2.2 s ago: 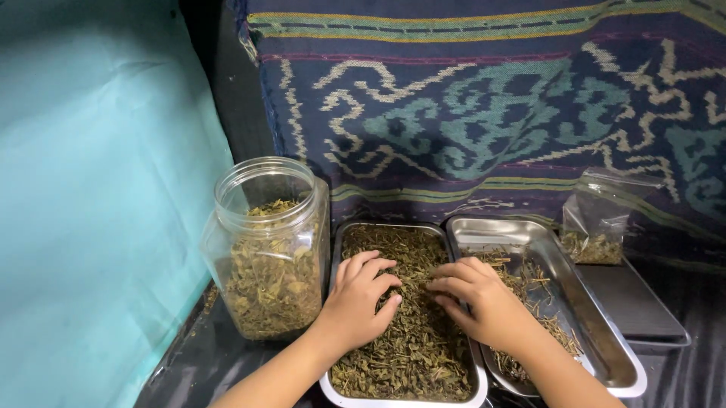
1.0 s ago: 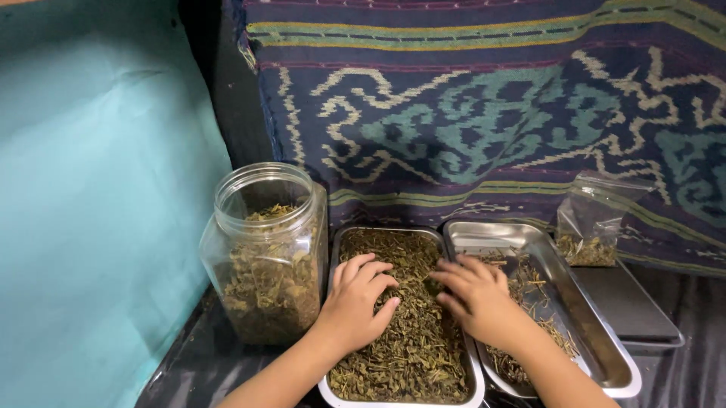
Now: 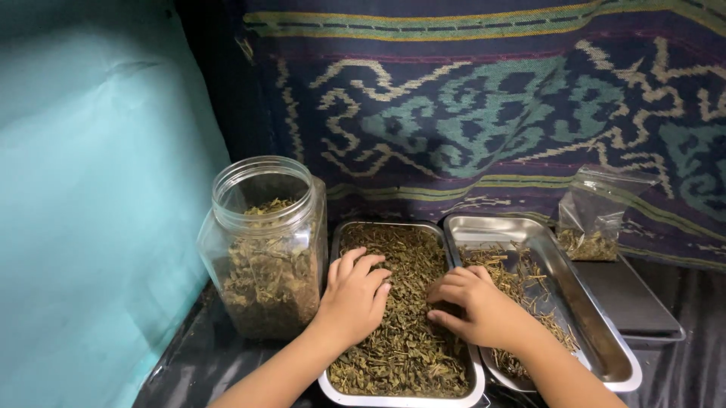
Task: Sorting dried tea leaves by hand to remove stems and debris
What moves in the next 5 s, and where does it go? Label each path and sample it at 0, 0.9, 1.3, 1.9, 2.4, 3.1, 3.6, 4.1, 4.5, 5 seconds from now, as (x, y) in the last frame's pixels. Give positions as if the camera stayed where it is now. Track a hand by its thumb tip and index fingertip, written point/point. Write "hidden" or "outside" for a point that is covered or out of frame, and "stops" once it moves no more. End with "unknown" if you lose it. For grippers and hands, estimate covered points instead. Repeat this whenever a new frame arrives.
left hand: (386, 285)/(389, 273) (401, 296)/(402, 290) (397, 291)/(395, 288) (395, 290)/(395, 287) (395, 291)/(394, 290) (395, 293)/(395, 291) (396, 294)/(396, 292) (398, 295)/(398, 292) (403, 297)/(406, 292) (414, 307)/(413, 299)
right hand: (429, 319)/(430, 309) (426, 329)/(408, 300) (425, 323)/(421, 311) (418, 327)/(409, 279) (425, 322)/(422, 306) (435, 308)/(428, 300) (436, 305)/(421, 289) (431, 309)/(417, 301) (432, 308)/(422, 297) (426, 314)/(421, 304)

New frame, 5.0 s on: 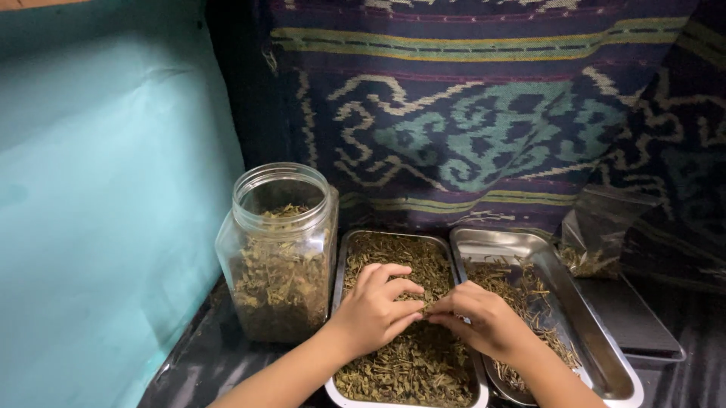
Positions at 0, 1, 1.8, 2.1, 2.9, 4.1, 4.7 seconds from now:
small dried tea leaf: (427, 311) (431, 315) (291, 169) (277, 182) hidden hidden hidden
left hand: (420, 317)/(419, 309) (430, 322)/(431, 307) (291, 174)/(289, 171) (287, 189)/(279, 197) (435, 308)/(432, 294) (401, 292)/(413, 289) (409, 293)/(416, 291)
right hand: (433, 324)/(428, 314) (437, 321)/(433, 314) (435, 318)/(433, 310) (433, 326)/(431, 317) (435, 323)/(438, 318) (427, 349)/(409, 318) (445, 309)/(431, 301)

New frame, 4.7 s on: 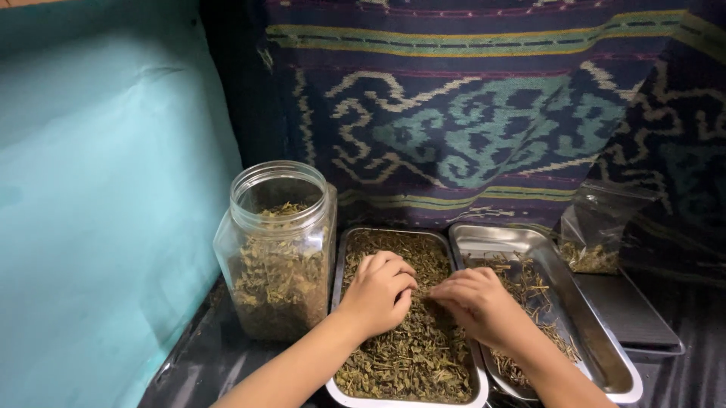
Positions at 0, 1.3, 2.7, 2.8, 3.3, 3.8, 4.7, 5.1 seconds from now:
small dried tea leaf: hidden (429, 300) (433, 302) (432, 302) (430, 301) (303, 166) hidden hidden
left hand: (409, 289)/(416, 288) (427, 297)/(418, 295) (425, 311)/(426, 295) (426, 315)/(421, 301) (426, 303)/(421, 299) (292, 176)/(293, 180) (417, 314)/(412, 285) (431, 320)/(404, 276)
right hand: (444, 304)/(431, 297) (437, 311)/(435, 299) (441, 309)/(441, 303) (441, 310)/(440, 304) (437, 309)/(438, 302) (437, 316)/(434, 308) (449, 301)/(436, 291) (478, 282)/(468, 272)

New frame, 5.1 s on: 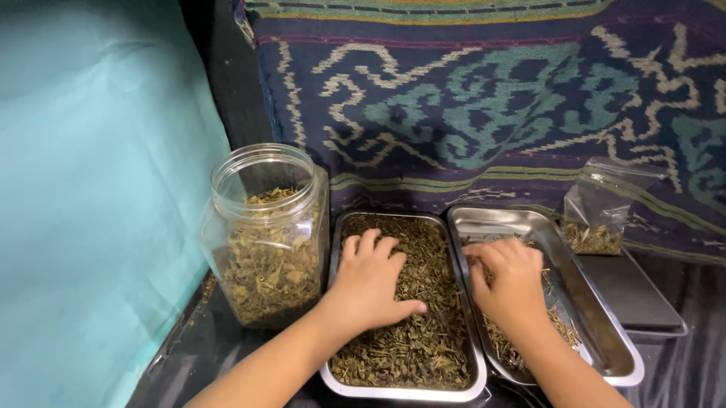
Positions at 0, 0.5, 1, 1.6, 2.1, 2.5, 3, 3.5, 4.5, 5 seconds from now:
left hand: (428, 307)/(400, 261) (405, 327)/(390, 296) (414, 312)/(410, 264) (391, 296)/(402, 265) (389, 294)/(402, 269) (399, 291)/(403, 274) (388, 294)/(401, 279) (391, 291)/(400, 279) (394, 296)/(401, 281) (401, 285)/(399, 284)
right hand: (477, 266)/(466, 256) (441, 302)/(433, 287) (445, 303)/(439, 296) (423, 328)/(406, 296) (426, 327)/(407, 299) (436, 296)/(432, 292) (452, 282)/(450, 280) (450, 282)/(438, 273) (453, 301)/(448, 293) (441, 288)/(441, 286)

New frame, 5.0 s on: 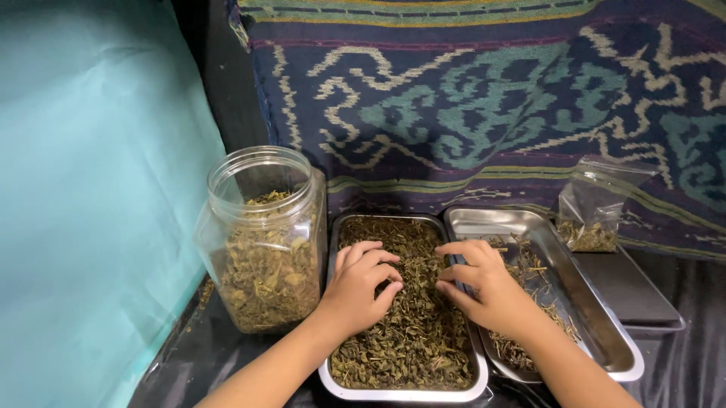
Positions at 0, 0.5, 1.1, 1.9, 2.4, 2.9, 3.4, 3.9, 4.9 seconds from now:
small dried tea leaf: hidden (435, 285) (420, 287) (399, 252) (251, 163) hidden hidden hidden hidden
left hand: (399, 285)/(398, 285) (424, 304)/(433, 278) (418, 290)/(420, 284) (395, 256)/(398, 250) (247, 174)/(238, 141) (404, 287)/(413, 283) (398, 287)/(410, 281) (400, 289)/(410, 282) (414, 295)/(426, 268)
right hand: (440, 287)/(439, 285) (437, 293)/(436, 287) (467, 256)/(467, 261) (503, 275)/(489, 272) (482, 273)/(485, 276) (493, 276)/(477, 273) (499, 261)/(490, 256) (438, 290)/(435, 256) (437, 299)/(435, 294)

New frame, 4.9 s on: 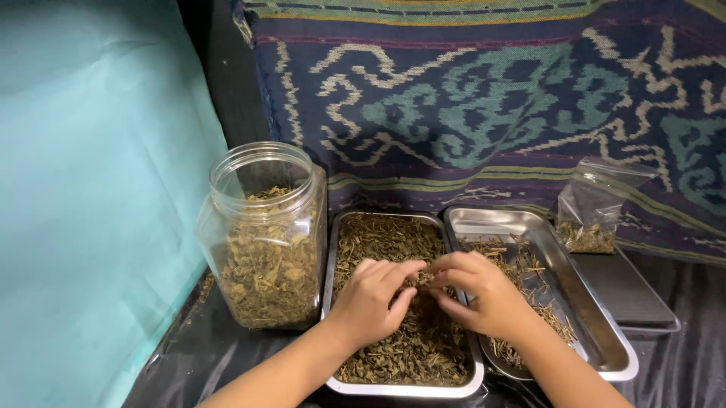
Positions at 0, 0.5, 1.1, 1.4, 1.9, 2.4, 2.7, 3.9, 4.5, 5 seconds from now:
left hand: (412, 292)/(424, 265) (385, 272)/(395, 263) (392, 278)/(398, 274) (392, 278)/(399, 276) (392, 278)/(399, 279) (392, 281)/(388, 269) stops
right hand: (434, 296)/(432, 291) (421, 331)/(418, 307) (421, 318)/(418, 314) (429, 298)/(428, 293) (442, 273)/(432, 271) (435, 298)/(413, 280) (441, 272)/(437, 250) (454, 295)/(452, 289) (455, 276)/(432, 270) (458, 288)/(458, 283)

